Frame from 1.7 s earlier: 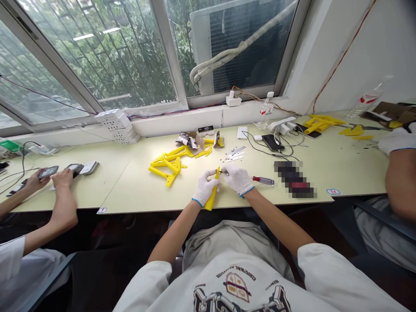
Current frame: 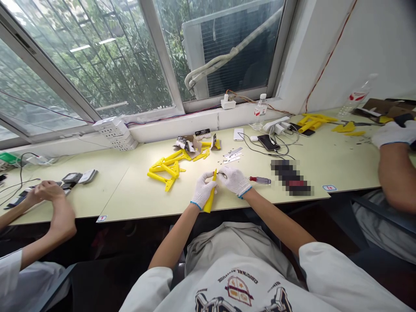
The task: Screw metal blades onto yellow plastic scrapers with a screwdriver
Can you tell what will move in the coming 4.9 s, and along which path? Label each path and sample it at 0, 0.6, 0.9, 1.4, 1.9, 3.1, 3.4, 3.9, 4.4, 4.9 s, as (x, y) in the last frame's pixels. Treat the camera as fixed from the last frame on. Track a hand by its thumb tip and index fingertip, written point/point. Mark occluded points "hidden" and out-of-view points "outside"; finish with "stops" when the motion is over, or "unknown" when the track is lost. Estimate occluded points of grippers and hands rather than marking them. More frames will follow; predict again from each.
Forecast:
right hand: (223, 171)/(222, 176) (217, 177)/(220, 171) (217, 177)/(220, 171) (217, 178)/(219, 172) (216, 178)/(219, 172) (220, 174)/(218, 172) stops

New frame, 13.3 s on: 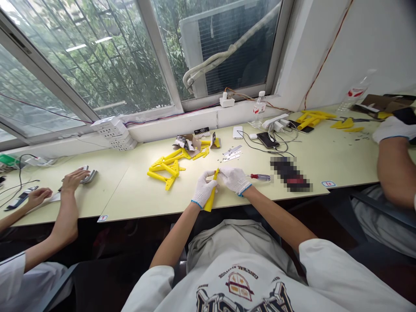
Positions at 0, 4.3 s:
yellow plastic scraper: (212, 191) (198, 161)
left hand: (216, 184)/(216, 174) (209, 175)/(206, 166)
right hand: (218, 175)/(221, 172) (215, 183)/(212, 177)

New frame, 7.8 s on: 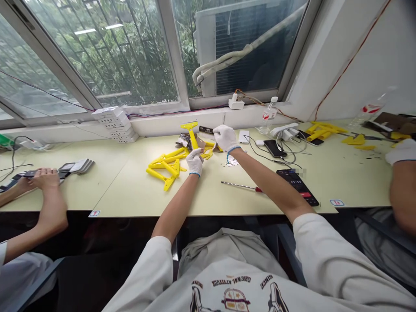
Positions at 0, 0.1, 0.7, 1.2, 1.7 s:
yellow plastic scraper: (193, 137) (193, 138) (187, 136) (223, 145) (226, 155)
small black blade box: (206, 130) (206, 139) (211, 158) (216, 172) (214, 171)
left hand: (200, 153)/(202, 151) (201, 154)/(202, 151) (202, 156)/(204, 152) (212, 161)/(209, 169) (202, 157)/(201, 165)
right hand: (217, 135)/(214, 136) (218, 140)/(216, 140) (215, 160)/(211, 159) (213, 157)/(210, 158) (216, 152)/(214, 159)

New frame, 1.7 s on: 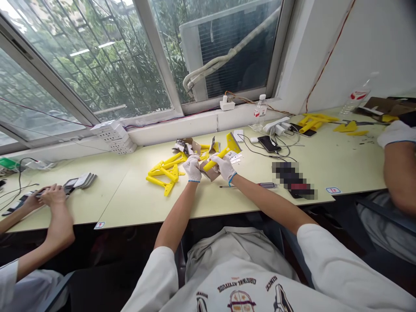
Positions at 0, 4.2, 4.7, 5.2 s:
yellow plastic scraper: (220, 155) (202, 151) (198, 145) (201, 148)
small black blade box: (211, 172) hidden hidden (216, 142)
left hand: (197, 159)/(197, 167) (193, 152)/(194, 152) (191, 153)/(184, 147) (193, 157)/(191, 151)

